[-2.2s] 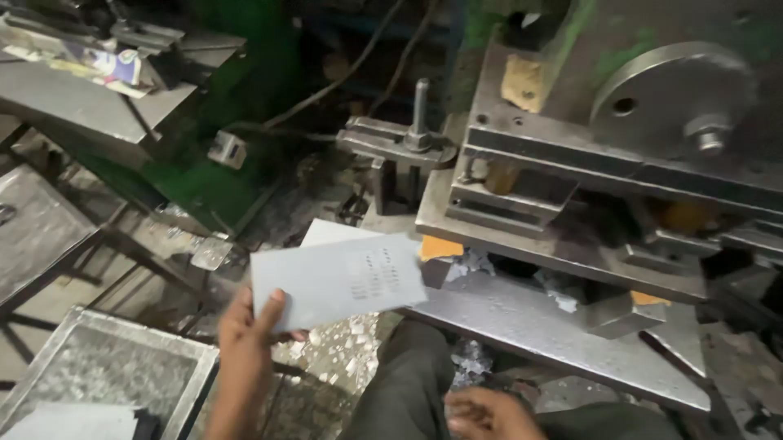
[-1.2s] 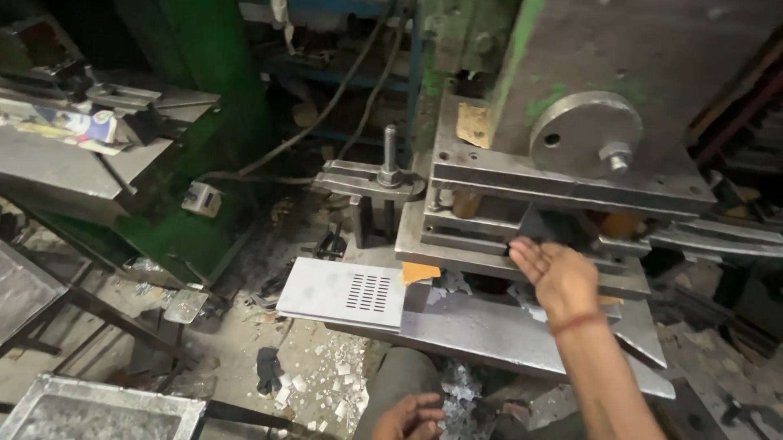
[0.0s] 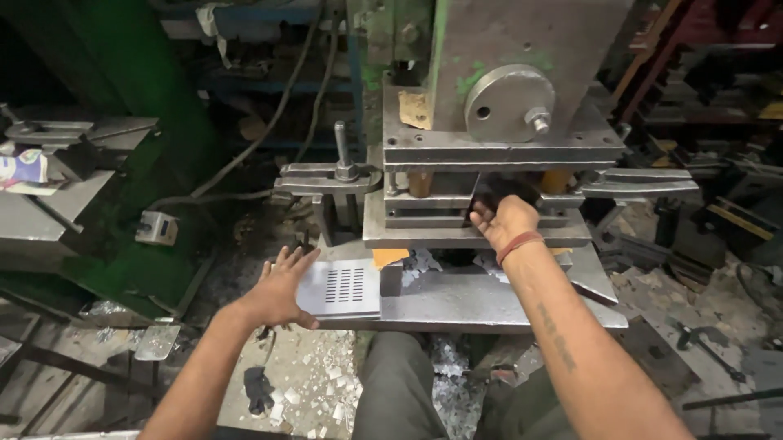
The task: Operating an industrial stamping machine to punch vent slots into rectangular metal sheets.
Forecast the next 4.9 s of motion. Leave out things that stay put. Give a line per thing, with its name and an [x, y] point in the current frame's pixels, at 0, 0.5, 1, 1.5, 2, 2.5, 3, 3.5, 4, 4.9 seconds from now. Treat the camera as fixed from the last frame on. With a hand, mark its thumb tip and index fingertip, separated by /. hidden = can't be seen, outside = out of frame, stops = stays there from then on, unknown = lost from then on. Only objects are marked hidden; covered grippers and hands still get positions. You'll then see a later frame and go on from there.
slotted metal sheet: [502, 191] [501, 189] [498, 188] [493, 190] [481, 252] [467, 321] [465, 311] stops
slotted metal sheet: [323, 287] [323, 287] [323, 287] [316, 292] [304, 284] [303, 354] [436, 364] [497, 250] [493, 238] [478, 224]
left hand: [317, 331]/[316, 252] [320, 329]/[319, 260] [314, 333]/[317, 261] [297, 331]/[303, 265] [288, 331]/[278, 262] [297, 433]/[270, 346] [419, 426]/[406, 345] outside/[518, 356] outside/[572, 422] [414, 435]/[438, 417]
right hand: [510, 205]/[494, 199] [505, 203]/[492, 200] [502, 206]/[490, 201] [498, 207]/[488, 202] [500, 206]/[487, 200] [495, 351]/[486, 353] [454, 426]/[441, 405] [511, 268]/[509, 276] [504, 254]/[498, 262] [505, 239]/[500, 234]

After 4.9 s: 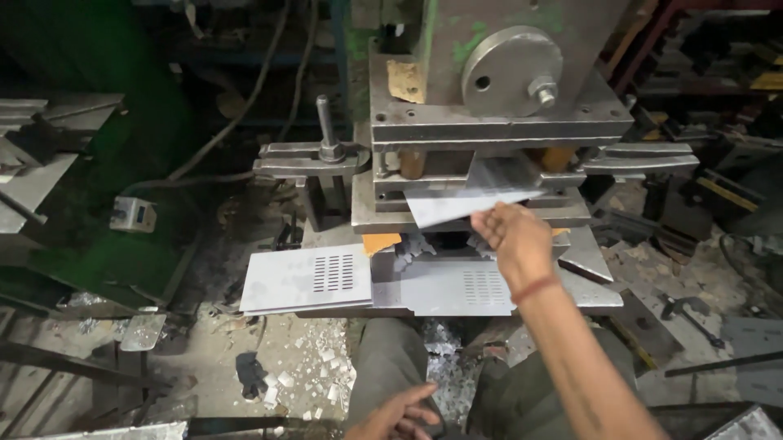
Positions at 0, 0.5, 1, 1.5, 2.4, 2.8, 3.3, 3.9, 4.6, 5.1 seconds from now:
slotted metal sheet: [475, 196] [506, 164] [504, 166] [490, 170] [476, 288] [532, 283] stops
slotted metal sheet: [307, 277] [307, 277] [307, 277] [307, 277] [367, 334] [469, 321] [503, 236] [513, 164] [512, 165] [499, 225]
left hand: [411, 409]/[433, 389] [417, 420]/[435, 396] [421, 413]/[435, 399] [291, 328]/[303, 241] [347, 415]/[330, 326] [437, 395]/[422, 311] [390, 363]/[376, 306] [380, 367]/[372, 314] [284, 323]/[303, 234] [274, 313]/[275, 233]
right hand: [501, 211]/[496, 205] [503, 181]/[496, 175] [496, 186]/[488, 179] [497, 186]/[481, 183] [485, 316]/[475, 327] [462, 363]/[455, 361] [525, 256]/[511, 246] [509, 188]/[501, 180] [501, 189]/[493, 183] [508, 184]/[497, 177]

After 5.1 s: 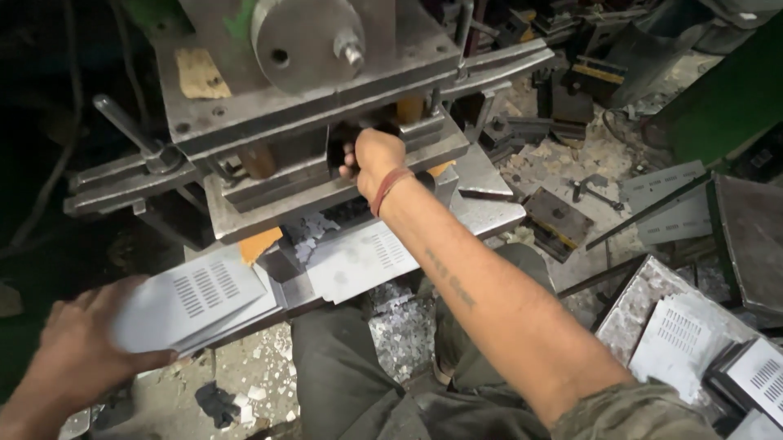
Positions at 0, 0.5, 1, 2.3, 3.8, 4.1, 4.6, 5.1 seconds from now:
slotted metal sheet: [362, 191] [369, 263] [404, 237] [404, 237] hidden hidden hidden hidden
slotted metal sheet: [186, 303] [203, 364] [348, 278] [355, 130] [362, 268] stops
slotted metal sheet: hidden [183, 317] [183, 317] [183, 317] [350, 283] [352, 195] [358, 129] [353, 129]
left hand: [169, 368]/[137, 283] [216, 431]/[164, 359] [352, 356]/[296, 269] [235, 338]/[214, 295] [354, 352]/[309, 264] [316, 323]/[265, 262] [312, 351]/[278, 293] [237, 357]/[199, 283]
right hand: [366, 142]/[352, 139] [405, 279]/[395, 283] [366, 317]/[361, 316] [357, 148]/[344, 146] [375, 314]/[370, 314] [393, 197]/[376, 195] [371, 147]/[356, 144] [359, 152]/[344, 152]

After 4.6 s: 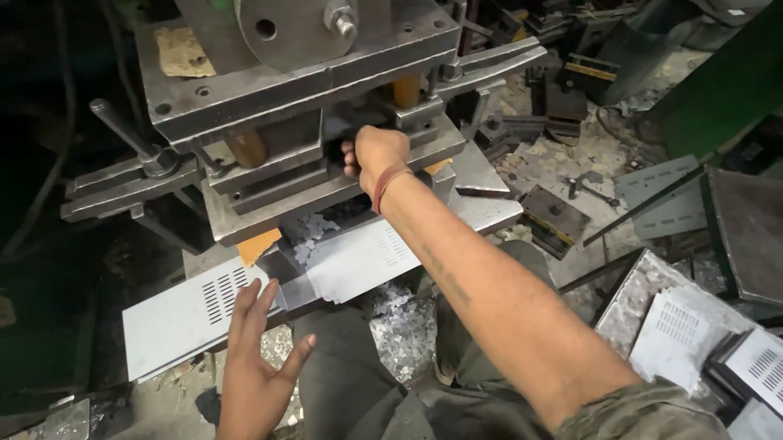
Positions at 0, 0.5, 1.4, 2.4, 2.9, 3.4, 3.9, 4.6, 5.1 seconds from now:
slotted metal sheet: [355, 123] [350, 124] [343, 188] [372, 259] stops
slotted metal sheet: [196, 317] [196, 317] [196, 317] [165, 324] [174, 322] [178, 320] [199, 310] [230, 297] [227, 301]
left hand: [313, 344]/[278, 287] [238, 352]/[199, 279] [181, 369]/[169, 285] [216, 357]/[188, 274] [218, 351]/[193, 265] [215, 345]/[199, 264] [204, 327]/[203, 299] [161, 339]/[144, 346] unknown
right hand: [368, 142]/[353, 139] [356, 147]/[341, 147] [379, 205]/[366, 211] [393, 329]/[390, 333] [391, 339]/[386, 344] [390, 340]/[386, 346] [392, 335]/[387, 340] [410, 344]/[404, 349] [394, 333]/[392, 340]

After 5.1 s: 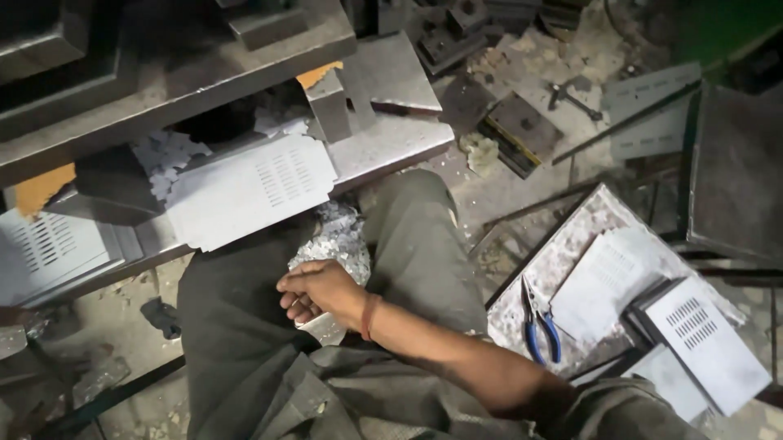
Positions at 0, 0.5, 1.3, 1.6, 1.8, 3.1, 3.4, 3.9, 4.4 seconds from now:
slotted metal sheet: [45, 248] [39, 250] outside outside outside [174, 187] [156, 91] outside outside
right hand: [283, 282]/[284, 287] [264, 294]/[267, 294] [278, 298]/[278, 302] [265, 300]/[262, 306] [249, 308]/[247, 312] [223, 231]/[213, 233] [209, 124]/[198, 142] [217, 32]/[207, 11] [190, 24]/[162, 19]

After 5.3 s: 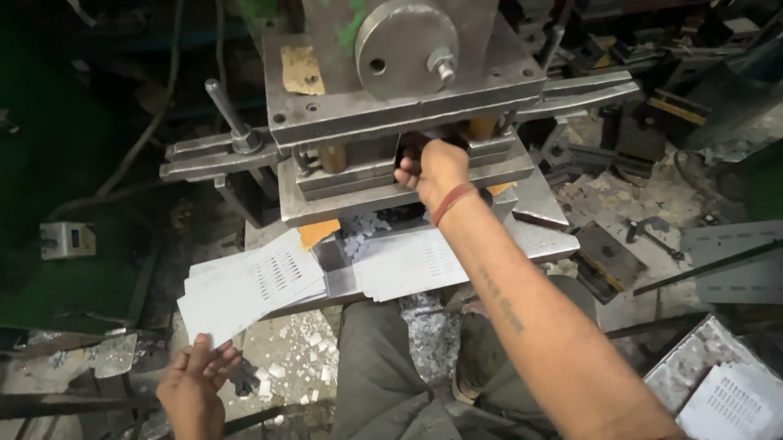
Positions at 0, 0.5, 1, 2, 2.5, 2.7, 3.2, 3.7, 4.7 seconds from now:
slotted metal sheet: [424, 211] [423, 257] [406, 273] [406, 273] [406, 273] [406, 273] [406, 273] hidden hidden
slotted metal sheet: [251, 291] [201, 342] [403, 228] [426, 137] [417, 137] [412, 152] [399, 190] [417, 266] [417, 266]
slotted metal sheet: hidden [258, 290] [258, 290] [258, 290] [258, 290] [258, 290] [238, 308] [253, 323] [427, 135]
left hand: [199, 338]/[211, 348] [144, 427]/[154, 397] [359, 267]/[362, 254] [356, 346]/[361, 324] [234, 382]/[233, 367] [177, 358]/[209, 356] [182, 368]/[196, 361] [194, 410]/[203, 392] [389, 315]/[394, 292]
right hand: [429, 152]/[413, 145] [460, 282]/[447, 283] [437, 275]/[429, 274] [426, 154]/[417, 153] [434, 155]/[420, 146] [431, 150]/[416, 143] [443, 202]/[433, 211] [451, 294]/[450, 315] [436, 156]/[425, 150]

